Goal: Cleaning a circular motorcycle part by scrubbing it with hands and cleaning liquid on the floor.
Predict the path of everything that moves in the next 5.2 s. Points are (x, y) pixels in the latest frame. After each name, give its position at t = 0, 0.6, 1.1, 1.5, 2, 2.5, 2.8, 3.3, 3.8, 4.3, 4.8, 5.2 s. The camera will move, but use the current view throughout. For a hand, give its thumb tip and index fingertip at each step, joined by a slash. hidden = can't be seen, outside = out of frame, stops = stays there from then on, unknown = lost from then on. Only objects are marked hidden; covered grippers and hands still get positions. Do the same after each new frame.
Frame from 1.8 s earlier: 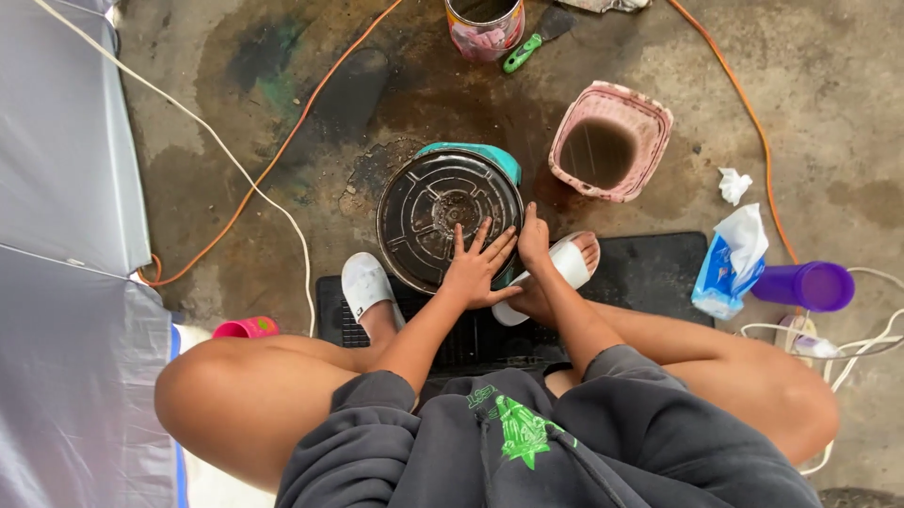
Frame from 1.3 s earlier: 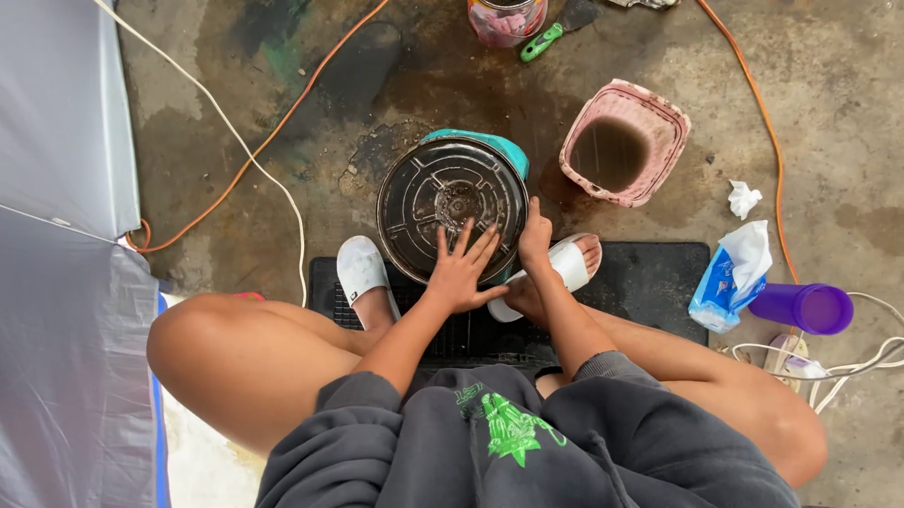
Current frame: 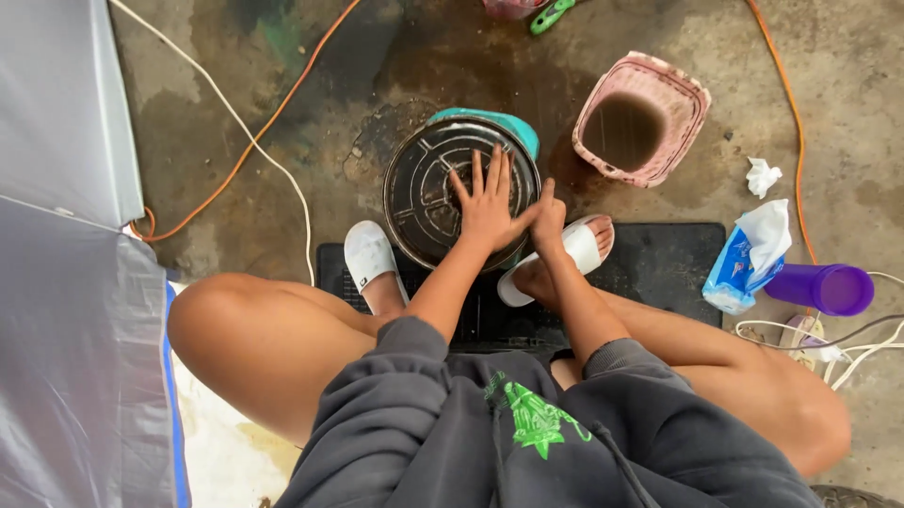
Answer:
left hand: (540, 208)/(506, 158) (539, 194)/(502, 142) (540, 179)/(497, 127) (539, 181)/(496, 128) (545, 201)/(508, 143) (540, 186)/(506, 130) (546, 197)/(516, 138) (540, 185)/(510, 127) (535, 177)/(505, 123) (542, 187)/(508, 129) (552, 226)/(522, 167) (548, 244)/(514, 185)

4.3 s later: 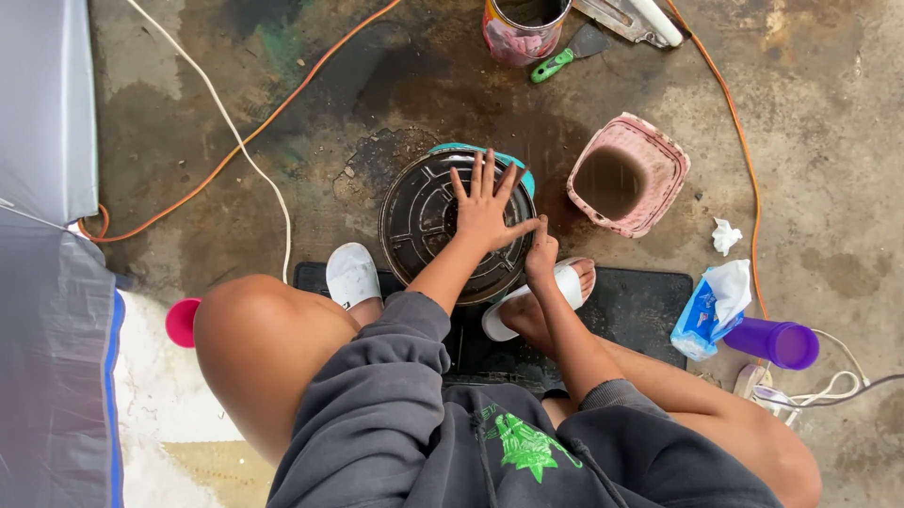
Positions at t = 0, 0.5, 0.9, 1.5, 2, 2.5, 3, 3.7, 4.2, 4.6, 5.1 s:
left hand: (540, 224)/(511, 166) (545, 262)/(520, 202) (540, 279)/(511, 219) (543, 284)/(507, 223) (538, 285)/(506, 219) (542, 295)/(509, 229) (538, 269)/(502, 206) (543, 282)/(508, 217) (541, 275)/(502, 211) (547, 281)/(507, 218) (545, 273)/(503, 212)

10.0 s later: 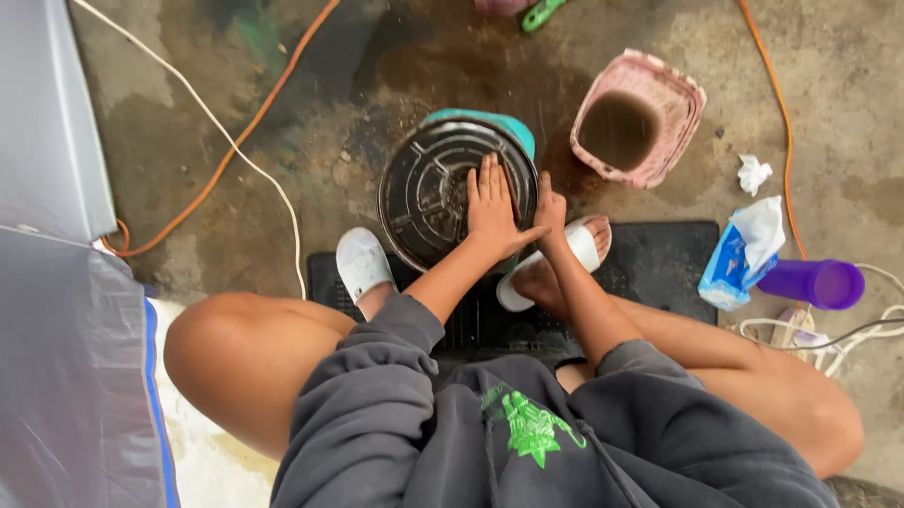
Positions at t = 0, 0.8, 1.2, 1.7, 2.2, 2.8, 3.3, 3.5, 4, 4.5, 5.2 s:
folded brown sandpaper: (503, 185) (511, 188) (501, 173) (506, 185) (516, 202) (512, 191) (519, 181) (498, 157) (514, 175) (472, 145) (452, 117)
left hand: (550, 230)/(500, 164) (547, 229)/(503, 162) (547, 216)/(490, 152) (548, 225)/(496, 168) (557, 235)/(504, 174) (558, 226)/(499, 168) (556, 211)/(499, 156) (550, 185)/(484, 139) (555, 213)/(500, 156) (500, 168)/(458, 130) (460, 102)/(448, 104)
right hand: (547, 174)/(537, 206) (544, 172)/(535, 207) (542, 173)/(532, 202) (543, 176)/(534, 208) (547, 164)/(538, 197) (549, 168)/(538, 202) (552, 171)/(543, 203) (553, 176)/(533, 204) (550, 168)/(530, 196) (560, 169)/(553, 201) (437, 357)/(395, 309)

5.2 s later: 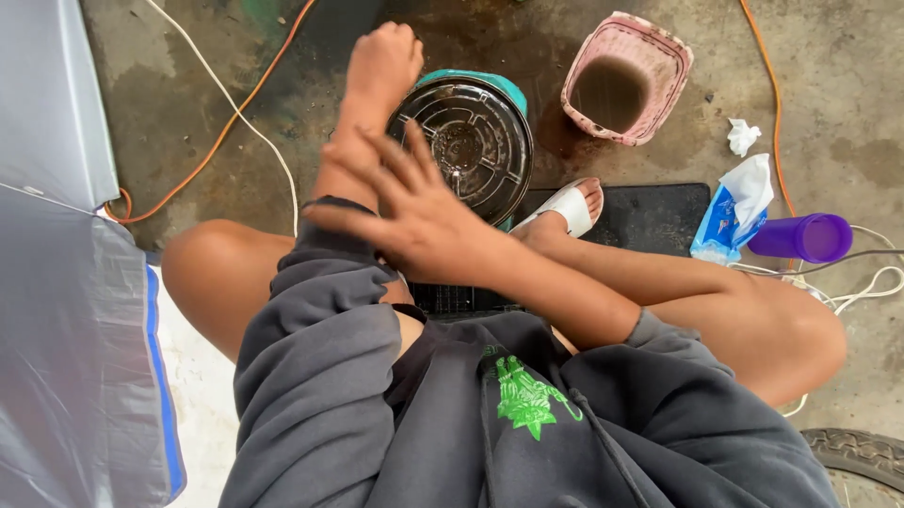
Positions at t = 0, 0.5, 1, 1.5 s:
folded brown sandpaper: (413, 64) (390, 32) (454, 82) (451, 70)
left hand: (419, 46)/(408, 49) (391, 13)/(376, 22) (455, 47)/(454, 50) (465, 61)/(463, 69)
right hand: (376, 263)/(329, 207) (318, 372)/(268, 370) (450, 86)/(462, 32) (456, 93)/(464, 78)

